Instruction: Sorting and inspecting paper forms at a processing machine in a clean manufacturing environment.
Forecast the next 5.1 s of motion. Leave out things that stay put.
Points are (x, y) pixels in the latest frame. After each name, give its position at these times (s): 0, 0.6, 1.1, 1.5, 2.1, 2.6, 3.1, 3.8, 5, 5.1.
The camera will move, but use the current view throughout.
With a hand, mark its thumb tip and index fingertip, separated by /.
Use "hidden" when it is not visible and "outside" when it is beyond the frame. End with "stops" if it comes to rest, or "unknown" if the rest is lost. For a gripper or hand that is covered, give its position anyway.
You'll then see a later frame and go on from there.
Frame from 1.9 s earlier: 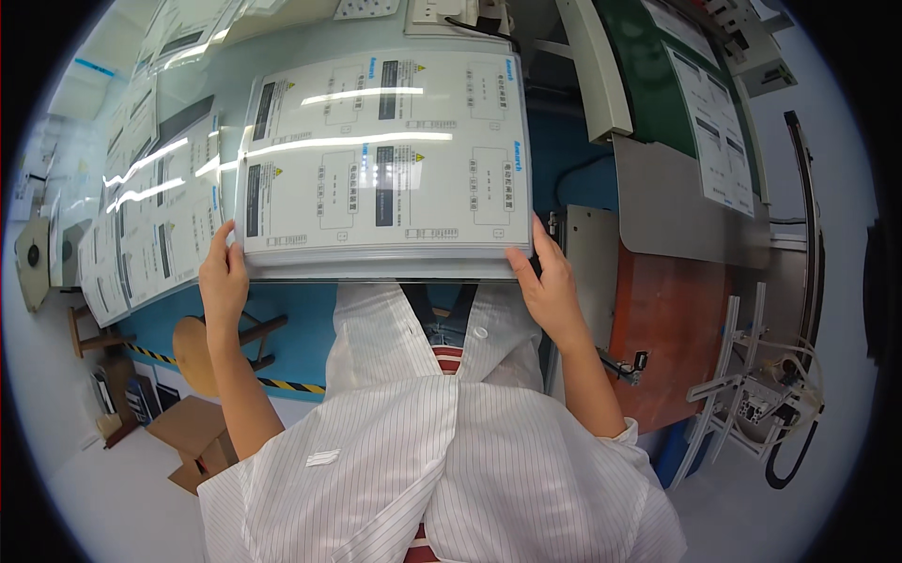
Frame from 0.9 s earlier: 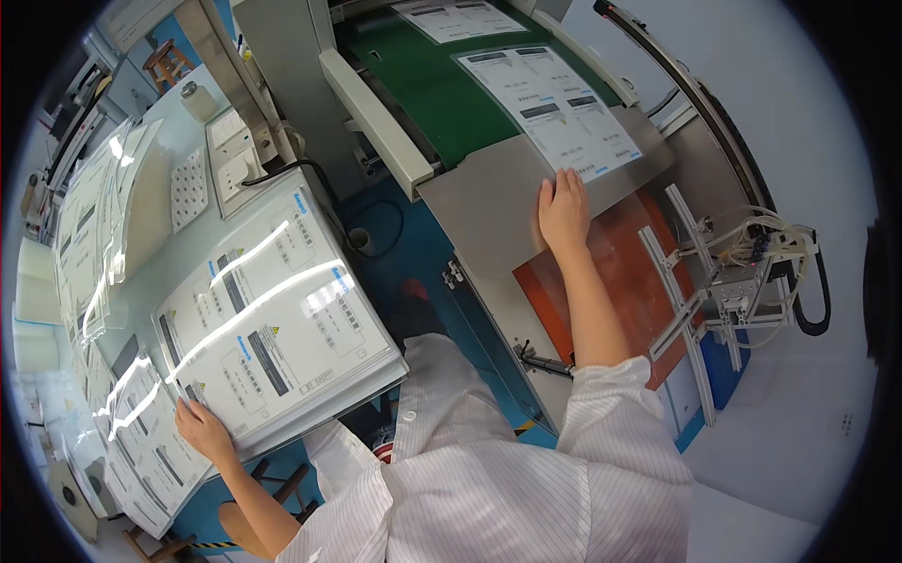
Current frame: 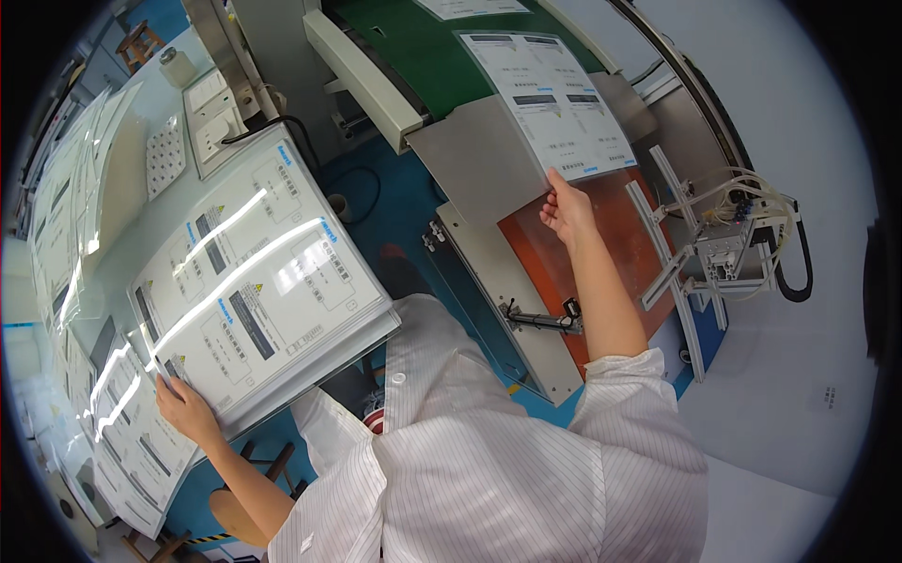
glossy printed label sheet: (552, 100) (549, 100) (509, 84) (353, 166) (251, 280) (248, 280) (249, 277) (249, 281) hidden hidden
glossy printed label sheet: (474, 6) (474, 6) (474, 6) (474, 6) (474, 6) (474, 6) (474, 6) (560, 92) (259, 284) (259, 279)
left hand: (172, 380)/(158, 376) (172, 376)/(157, 373) (180, 375)/(164, 371) (159, 395)/(178, 365) (193, 413)/(189, 403) (190, 412)/(178, 405) (190, 411)/(177, 403) (189, 415)/(176, 407) (176, 400)/(187, 387) (179, 391)/(180, 385)
right hand: (549, 172)/(549, 189) (561, 184)/(560, 188) (505, 134)/(490, 124) (416, 317)/(380, 281) (385, 281)/(391, 274) (384, 291)/(384, 276) (399, 280)/(393, 263) (576, 177)/(583, 147) (405, 300)/(370, 304) (402, 291)/(362, 293)

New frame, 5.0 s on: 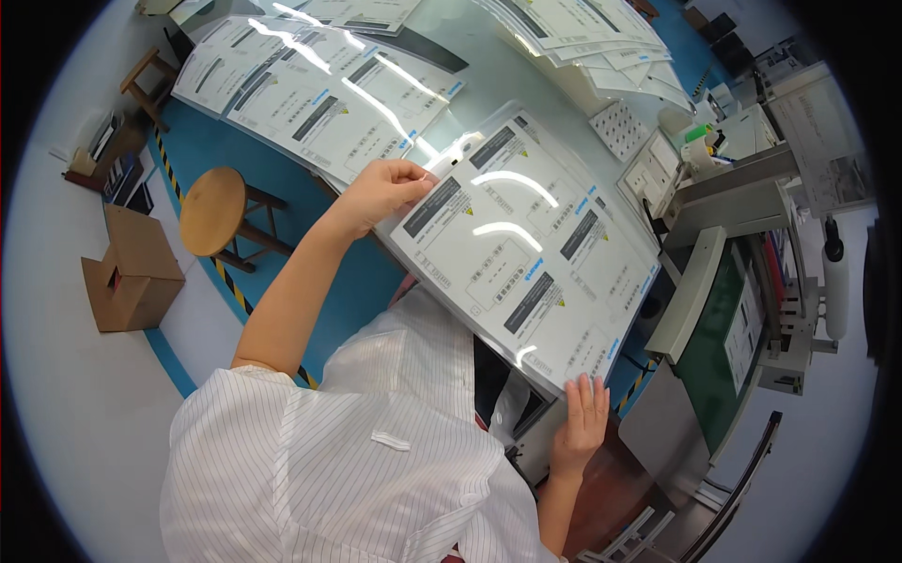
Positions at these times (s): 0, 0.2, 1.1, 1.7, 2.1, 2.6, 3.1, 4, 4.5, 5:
glossy printed label sheet: (744, 331) (744, 331) (744, 331) (744, 331) (712, 404) (695, 430) (677, 435) (530, 242) stops
left hand: (432, 178)/(438, 186) (431, 175)/(433, 174) (420, 169)/(421, 159) (397, 159)/(408, 157) (394, 157)/(408, 155) (375, 144)/(388, 142) (378, 154)/(390, 150) (424, 184)/(432, 177) (420, 182)/(425, 164) (408, 177)/(417, 157)
right hand: (577, 406)/(570, 382) (577, 399)/(573, 371) (577, 387)/(592, 370) (642, 410)/(657, 396) (672, 423)/(688, 431) (665, 431)/(674, 442) (600, 452)/(641, 444) (556, 381)/(541, 353) (536, 377)/(577, 350) (543, 379)/(592, 371)

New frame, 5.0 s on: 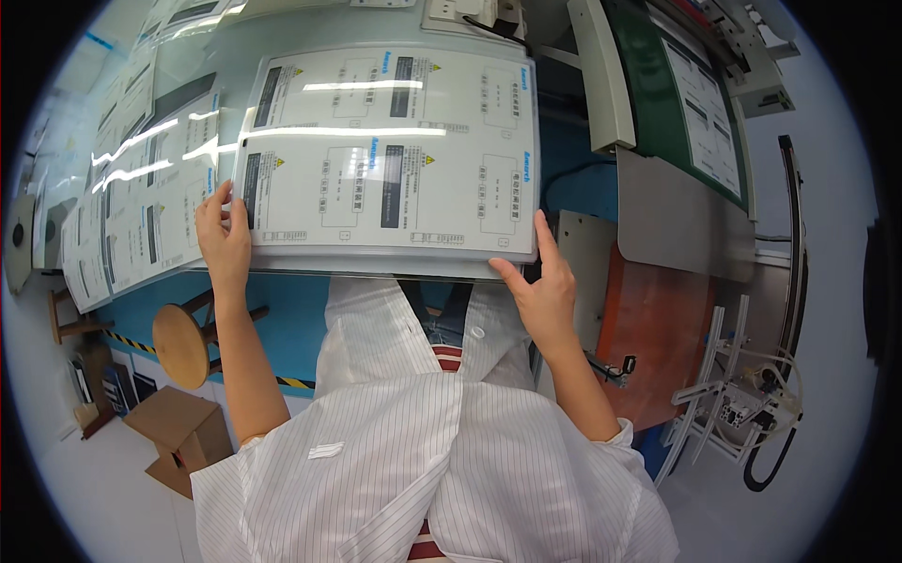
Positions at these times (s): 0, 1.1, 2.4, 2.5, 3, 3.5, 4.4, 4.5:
glossy printed label sheet: (390, 148) (375, 162) (375, 162) hidden hidden hidden hidden hidden
glossy printed label sheet: (703, 113) (720, 167) (426, 118) (351, 157) (358, 150) (381, 147) stops
glossy printed label sheet: hidden (692, 70) (692, 70) (692, 70) (692, 70) (692, 70) (716, 147) (716, 150)
left hand: (237, 201)/(231, 181) (219, 210)/(218, 195) (221, 190)/(252, 176) (218, 190)/(254, 179) (240, 214)/(230, 201) (241, 221)/(232, 208) (228, 200)/(220, 187) (228, 200)/(220, 188)
right hand: (496, 262)/(545, 215) (681, 186)/(701, 188) (531, 259)/(499, 233) (503, 264)/(467, 249) (490, 248)/(467, 223) (510, 260)/(543, 208) (671, 190)/(693, 187) (676, 187)/(697, 185)

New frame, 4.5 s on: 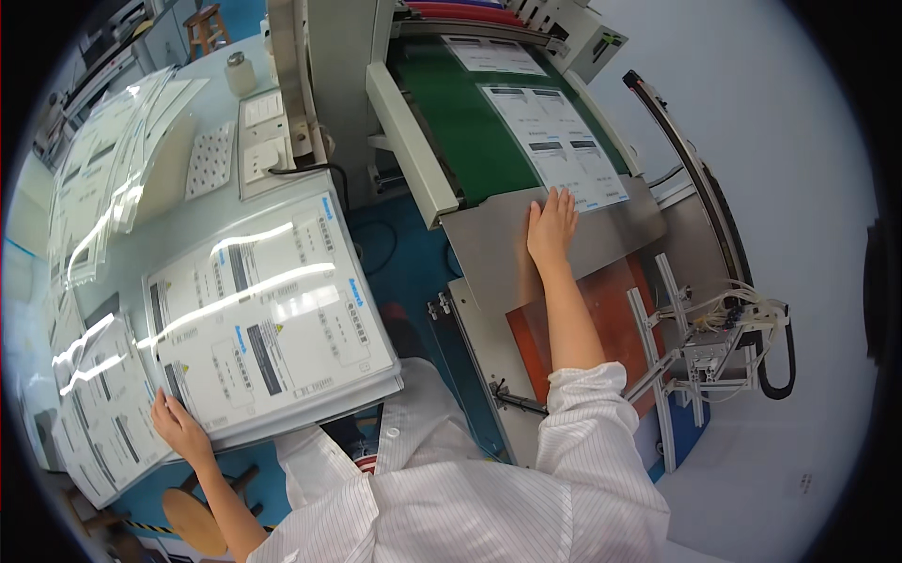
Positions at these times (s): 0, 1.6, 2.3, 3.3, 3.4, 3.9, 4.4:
glossy printed label sheet: (557, 144) (558, 223) (241, 332) (259, 318) stops
glossy printed label sheet: (493, 55) (493, 55) (493, 55) (493, 55) (493, 55) (493, 55) (557, 147)
left hand: (169, 399)/(160, 390) (177, 395)/(167, 385) (172, 403)/(179, 389) (177, 409)/(168, 393) (176, 408)/(167, 393) (177, 409)/(165, 395) (168, 393)/(158, 387)
right hand: (535, 204)/(556, 188) (542, 292)/(537, 262) (385, 374)/(348, 376) (383, 381)/(385, 318) (386, 376)/(394, 316) (408, 349)/(407, 314) (539, 220)/(563, 203)

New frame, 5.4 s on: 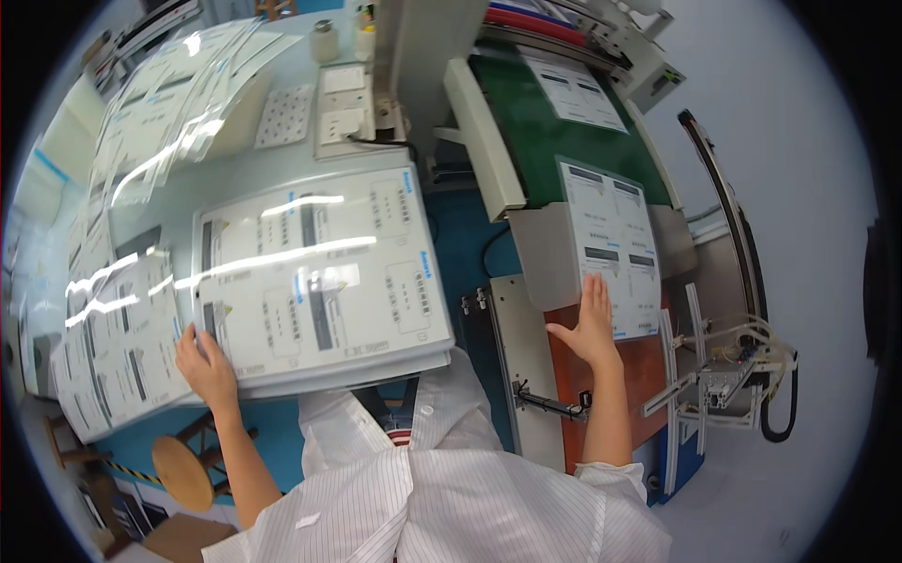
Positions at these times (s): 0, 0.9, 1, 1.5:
glossy printed label sheet: (613, 246) (253, 319) (250, 309) (275, 300)
left hand: (203, 335)/(191, 327) (194, 345)/(205, 333) stops
right hand: (564, 315)/(592, 276) (410, 347)/(375, 339) (411, 346)/(378, 334) (415, 354)/(397, 321)

